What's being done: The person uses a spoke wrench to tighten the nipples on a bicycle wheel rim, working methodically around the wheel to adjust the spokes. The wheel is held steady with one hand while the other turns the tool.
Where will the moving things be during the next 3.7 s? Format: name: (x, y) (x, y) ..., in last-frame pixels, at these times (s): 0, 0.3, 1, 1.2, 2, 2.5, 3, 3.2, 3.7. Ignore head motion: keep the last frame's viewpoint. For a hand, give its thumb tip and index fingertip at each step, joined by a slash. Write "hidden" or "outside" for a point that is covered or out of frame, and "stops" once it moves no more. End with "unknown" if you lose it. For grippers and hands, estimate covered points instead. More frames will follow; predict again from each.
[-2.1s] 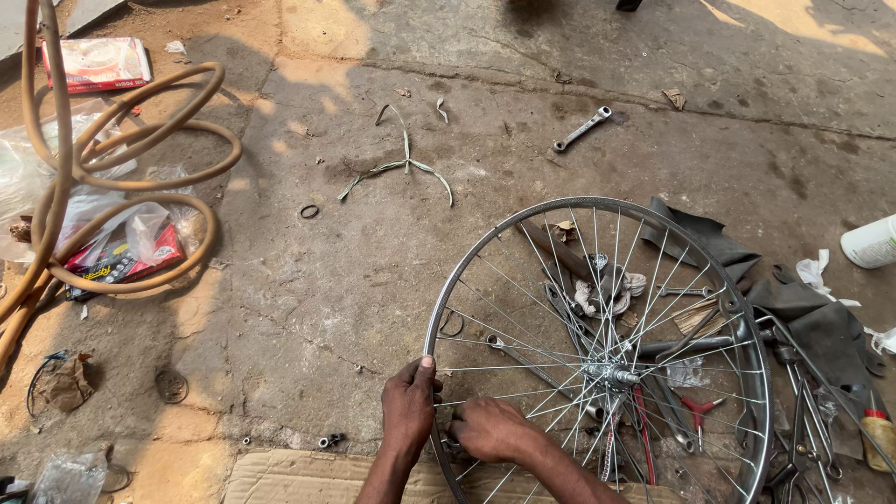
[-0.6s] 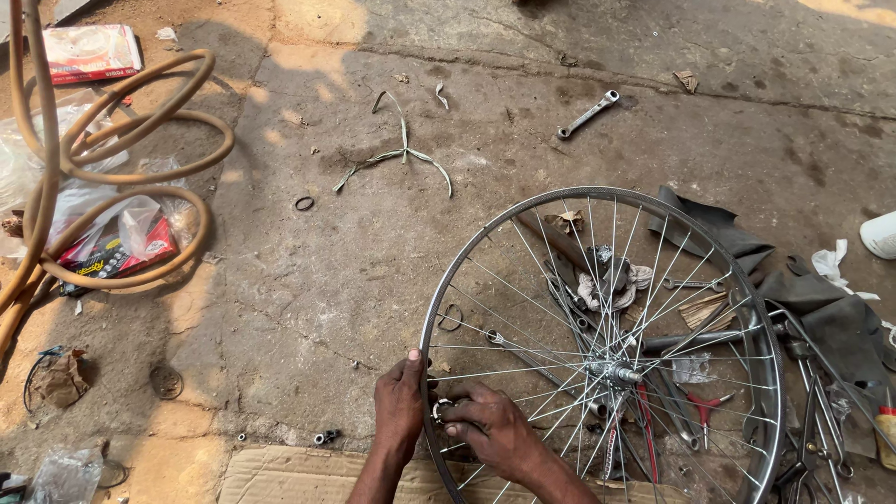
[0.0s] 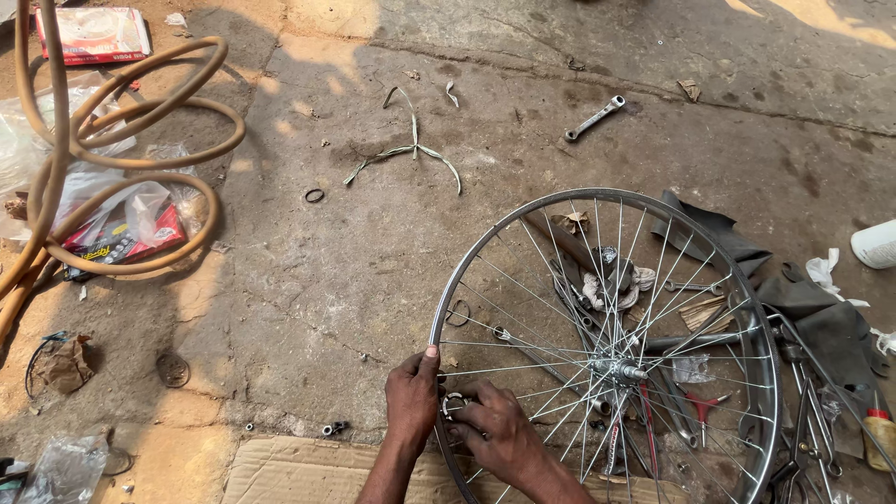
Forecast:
right hand: (457, 428)/(456, 413) (481, 411)/(465, 405) (472, 417)/(458, 409) (458, 425)/(452, 407) (460, 423)/(456, 405) (453, 428)/(453, 417) (474, 429)/(465, 414) (451, 422)/(448, 398) (456, 423)/(452, 410)

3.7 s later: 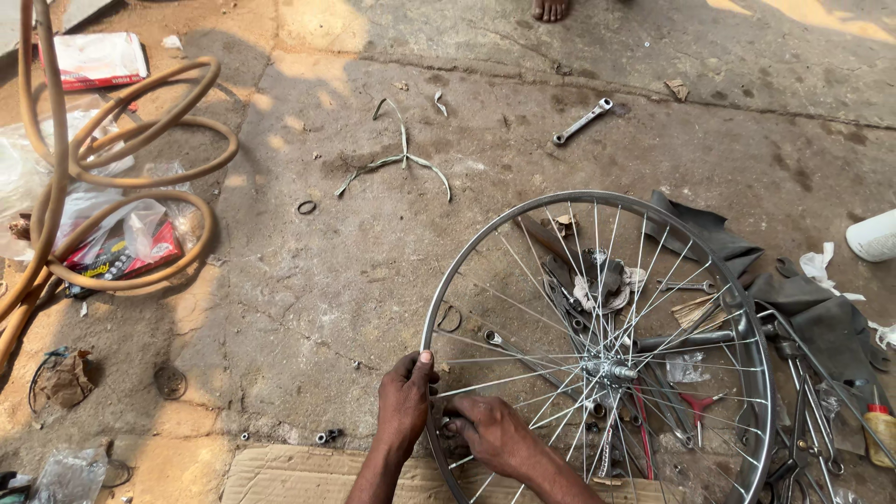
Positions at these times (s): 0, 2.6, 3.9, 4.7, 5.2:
silver spoked bicycle wheel: (602, 367) (581, 339) (585, 350) stops
small round metal spoke wrench: (449, 424) hidden (430, 390) (445, 395) (438, 412)
left hand: (427, 354)/(430, 361) (427, 308)/(430, 328) (416, 346)/(426, 359) (426, 361)/(424, 377) (421, 352)/(422, 376)

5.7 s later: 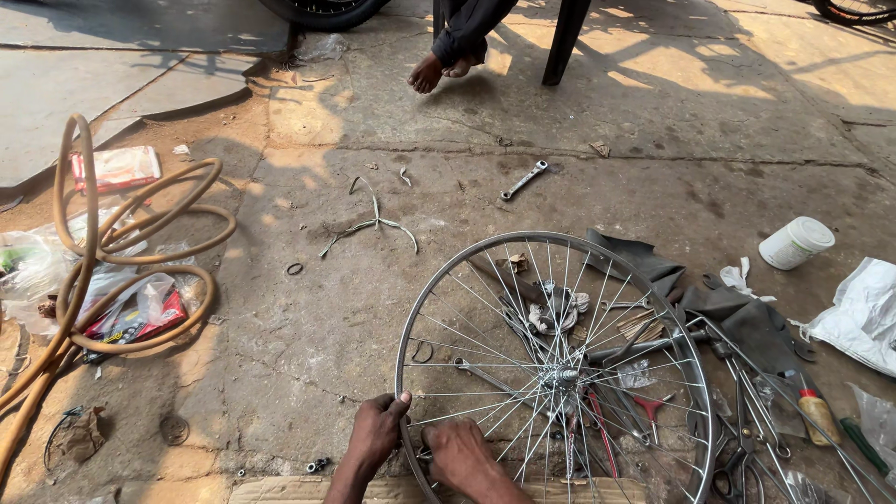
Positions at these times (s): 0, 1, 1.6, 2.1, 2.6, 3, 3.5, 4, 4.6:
small round metal spoke wrench: (424, 454) (426, 455) (427, 456) (429, 456) (441, 467) (443, 474) (451, 451) (434, 446) (435, 444)
left hand: (407, 394)/(409, 413) (409, 396)/(409, 422) (410, 395)/(410, 421) (410, 395)/(409, 418) (416, 413)/(407, 411) (418, 402)/(411, 408) stops
right hand: (447, 450)/(433, 444) (449, 452)/(436, 445) (448, 454)/(442, 448) (441, 452)/(434, 438) (454, 480)/(437, 457) outside/(451, 486) (453, 465)/(451, 456) (444, 448)/(433, 438) (434, 470)/(435, 439)

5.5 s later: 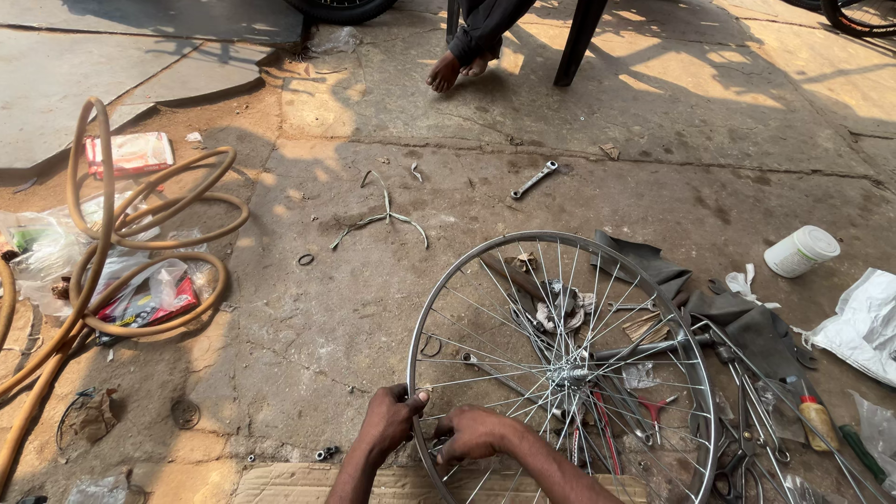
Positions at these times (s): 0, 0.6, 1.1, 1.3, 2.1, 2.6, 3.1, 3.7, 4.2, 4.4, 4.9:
small round metal spoke wrench: (438, 448) (439, 447) (437, 451) (445, 448) (435, 451) (448, 470) (475, 436) (437, 441) (435, 442) (436, 444) (451, 439)
left hand: (425, 393)/(420, 409) (420, 387)/(419, 404) (419, 389)/(415, 405) (421, 388)/(417, 404) (415, 379)/(409, 381) (418, 381)/(412, 379) (418, 382)/(409, 378) (416, 380)/(414, 384) stops
right hand: (445, 468)/(440, 439) (443, 463)/(447, 450) (463, 443)/(451, 439) (461, 455)/(454, 439) (447, 454)/(442, 453) (465, 463)/(452, 459) (477, 438)/(470, 431) (441, 448)/(438, 434) (453, 446)/(445, 433) (446, 452)/(438, 436) (446, 448)/(439, 437)

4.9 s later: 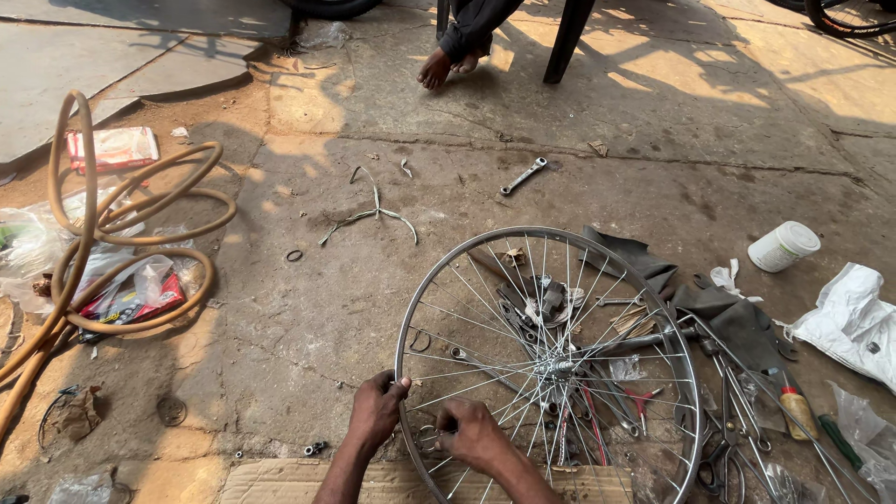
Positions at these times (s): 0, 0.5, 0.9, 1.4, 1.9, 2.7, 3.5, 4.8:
small round metal spoke wrench: (441, 434) (421, 437) (425, 436) (426, 414) (424, 431) (431, 423) (433, 428) (431, 436)
right hand: (437, 444)/(430, 432) (451, 437)/(440, 430) (430, 456)/(432, 450) (447, 414)/(428, 403) (439, 427)/(431, 413) (438, 438)/(434, 416) (429, 447)/(426, 405) (445, 448)/(433, 433)

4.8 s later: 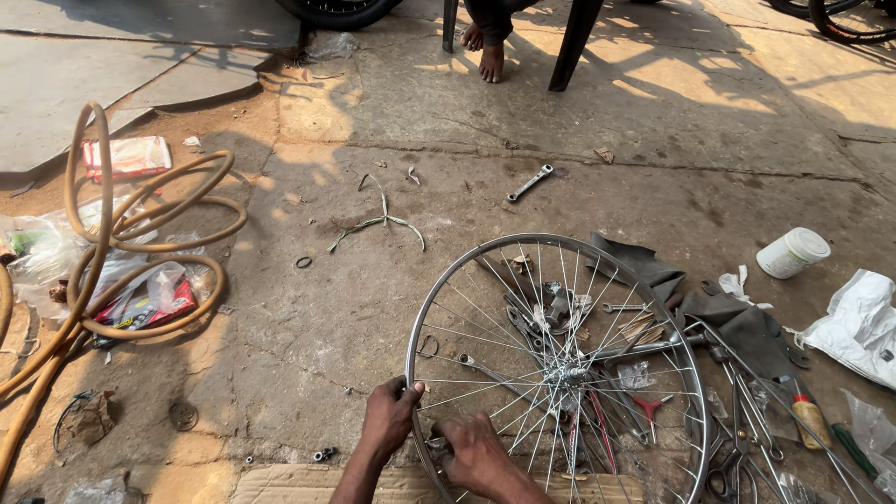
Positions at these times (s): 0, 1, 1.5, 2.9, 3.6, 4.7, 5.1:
right hand: (452, 455)/(440, 440) (436, 446)/(436, 436) (450, 447)/(443, 436) (444, 436)/(436, 427) (450, 436)/(443, 428) (442, 436)/(441, 432) (436, 453)/(431, 443)

